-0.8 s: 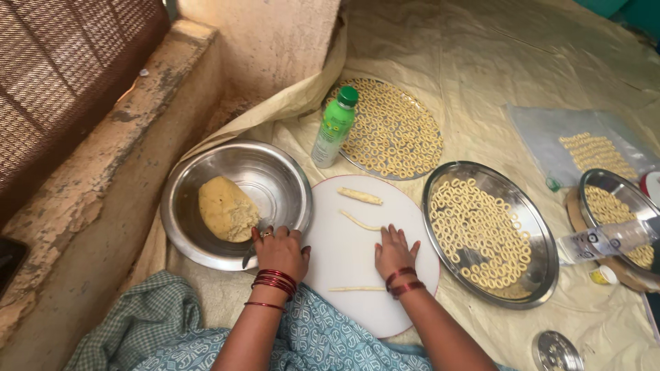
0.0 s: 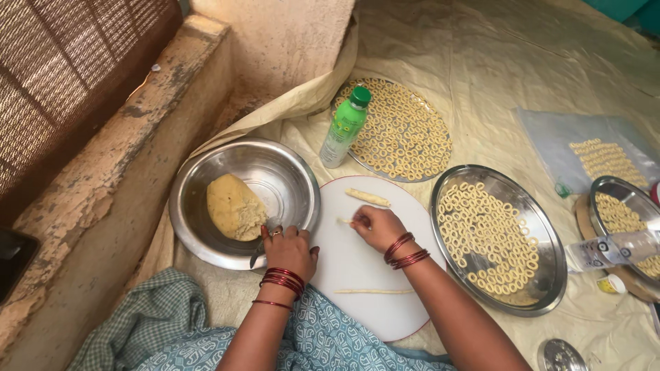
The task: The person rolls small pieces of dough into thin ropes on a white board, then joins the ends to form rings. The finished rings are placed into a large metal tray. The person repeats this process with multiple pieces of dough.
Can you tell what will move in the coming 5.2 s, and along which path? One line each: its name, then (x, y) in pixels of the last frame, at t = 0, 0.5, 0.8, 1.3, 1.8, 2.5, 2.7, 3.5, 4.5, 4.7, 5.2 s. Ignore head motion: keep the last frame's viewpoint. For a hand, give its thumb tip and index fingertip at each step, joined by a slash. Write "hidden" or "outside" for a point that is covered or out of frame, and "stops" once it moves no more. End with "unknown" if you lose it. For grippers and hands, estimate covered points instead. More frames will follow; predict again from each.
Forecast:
short thin dough rope: (351, 223) (376, 243) stops
thick dough roll: (368, 197) (368, 197) (368, 197) (368, 197) (372, 200) (373, 184) stops
long thin dough rope: (375, 292) (375, 292) (375, 292) (375, 292) (375, 292) (375, 292) (375, 292) (387, 293) (383, 303) (393, 305) (400, 301)
left hand: (315, 251)/(303, 239) (315, 252)/(303, 239) (308, 247)/(298, 214) (310, 252)/(301, 208) (321, 254)/(309, 208) (316, 252)/(307, 220) (321, 254)/(313, 229) (368, 292)/(363, 286) (362, 274)/(364, 281) (368, 278)/(372, 288) (383, 284)/(381, 275)
right hand: (353, 226)/(357, 222) (418, 229)/(431, 217) (563, 176)/(613, 174) (373, 226)/(396, 208) (377, 206)/(404, 194) (381, 226)/(381, 217) (381, 278)/(377, 266) (382, 298)/(377, 280) (387, 318)/(383, 308) (392, 304)/(389, 290) (398, 294)/(400, 285)

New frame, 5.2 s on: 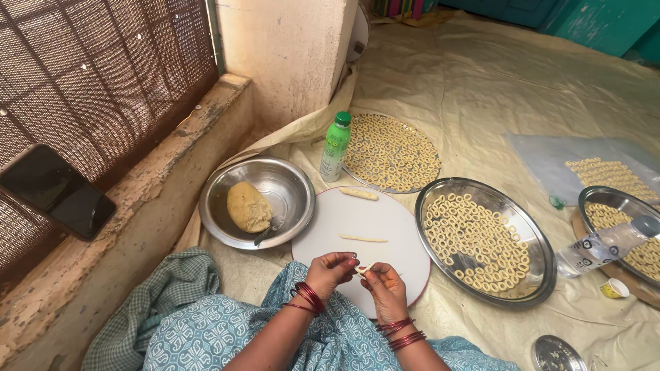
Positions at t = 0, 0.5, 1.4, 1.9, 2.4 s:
left hand: (353, 261)/(354, 257) (359, 272)/(361, 255) (358, 269)/(361, 263) (359, 273)/(361, 268) (359, 272)/(361, 270)
right hand: (370, 274)/(373, 268) (367, 273)/(365, 266) (367, 274)/(369, 256) stops

